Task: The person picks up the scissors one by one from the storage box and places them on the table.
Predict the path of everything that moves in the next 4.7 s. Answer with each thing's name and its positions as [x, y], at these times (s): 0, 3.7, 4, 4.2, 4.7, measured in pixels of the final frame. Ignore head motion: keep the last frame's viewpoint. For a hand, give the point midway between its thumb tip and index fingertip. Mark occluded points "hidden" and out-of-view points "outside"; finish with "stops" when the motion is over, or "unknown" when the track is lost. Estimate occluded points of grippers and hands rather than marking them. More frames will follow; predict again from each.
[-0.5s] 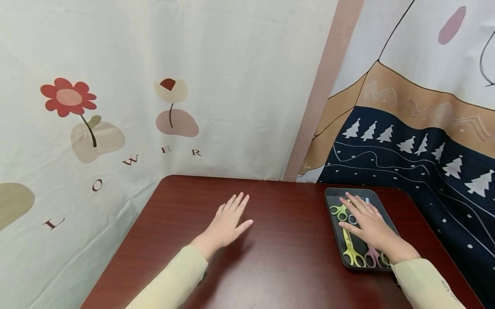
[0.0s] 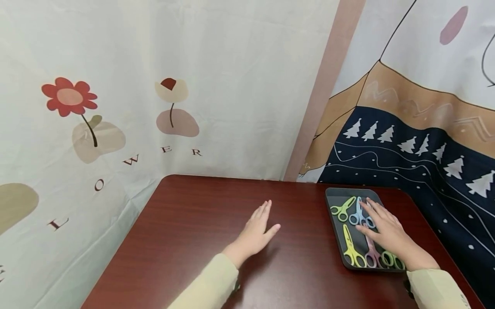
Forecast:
dark gray storage tray: [364, 228] [362, 229] [356, 229] [353, 229] [347, 228]
left hand: [269, 213] [330, 245] [323, 244] [320, 245] [312, 241]

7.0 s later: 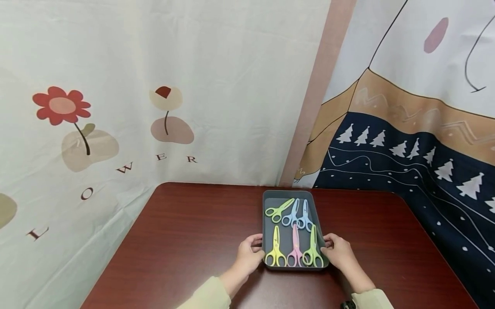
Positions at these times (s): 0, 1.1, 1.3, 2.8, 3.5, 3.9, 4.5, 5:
light green scissors: [313, 249] [313, 249] [313, 249] [313, 249] [313, 249] [304, 235] [301, 233] [300, 232]
left hand: [256, 246] [247, 247] [247, 247] [288, 240] [303, 256] [299, 253] [296, 249] [297, 250]
right hand: [316, 246] [307, 246] [307, 245] [308, 240] stops

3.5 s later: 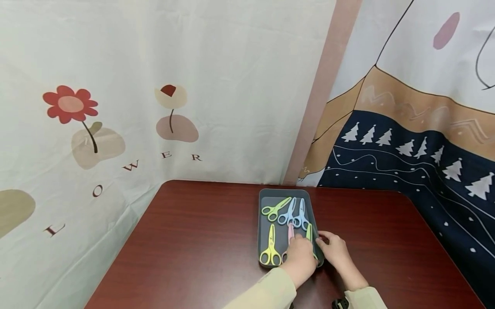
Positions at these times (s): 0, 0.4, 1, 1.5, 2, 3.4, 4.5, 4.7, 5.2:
light green scissors: [309, 235] [309, 234] [306, 232] [305, 231] [304, 230] [287, 219] [255, 211] [249, 211] [230, 210]
left hand: [307, 255] [303, 252] [300, 247] [301, 249] [299, 247] [278, 230] [247, 221] [241, 220] [222, 220]

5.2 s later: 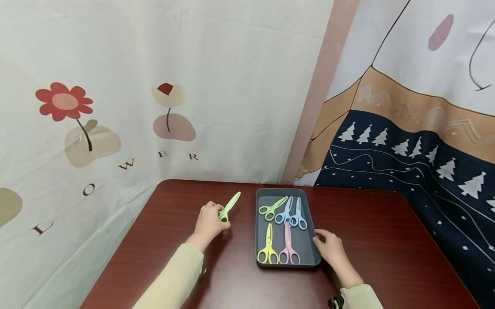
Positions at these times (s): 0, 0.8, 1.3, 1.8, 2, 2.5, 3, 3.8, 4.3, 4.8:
light green scissors: [227, 209] [228, 210] [232, 210] [234, 211] stops
left hand: [219, 219] [219, 220] [222, 220] [225, 220] [226, 220] [228, 217] [228, 216] [231, 202] [254, 196] [273, 206]

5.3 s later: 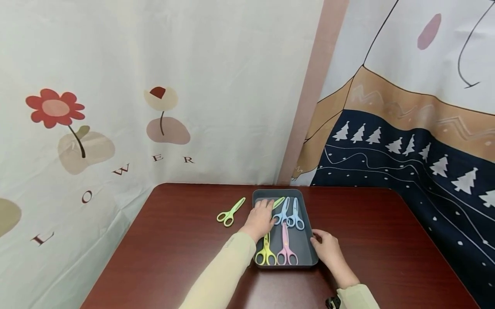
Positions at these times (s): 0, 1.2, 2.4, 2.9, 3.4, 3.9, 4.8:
light green scissors: [276, 204] [275, 206] [273, 202] [273, 200] [267, 196] [257, 197] [233, 193]
left hand: [268, 210] [262, 212] [264, 213] [266, 210] [260, 206] [251, 205] [226, 202]

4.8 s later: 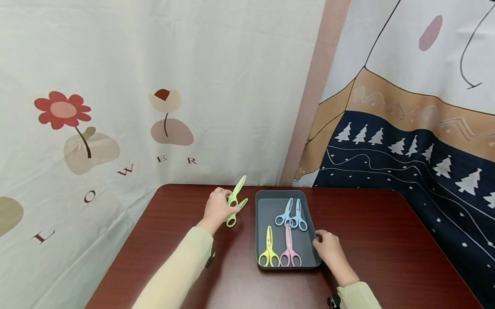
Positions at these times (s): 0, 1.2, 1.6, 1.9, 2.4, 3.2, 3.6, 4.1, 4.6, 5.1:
light green scissors: [235, 192] [209, 200] [207, 202] [210, 205] [212, 209] [215, 210] [217, 210] [217, 208] stops
left hand: [229, 203] [200, 209] [197, 211] [200, 214] [201, 217] [204, 219] [205, 217] [205, 214] [207, 211] [213, 203]

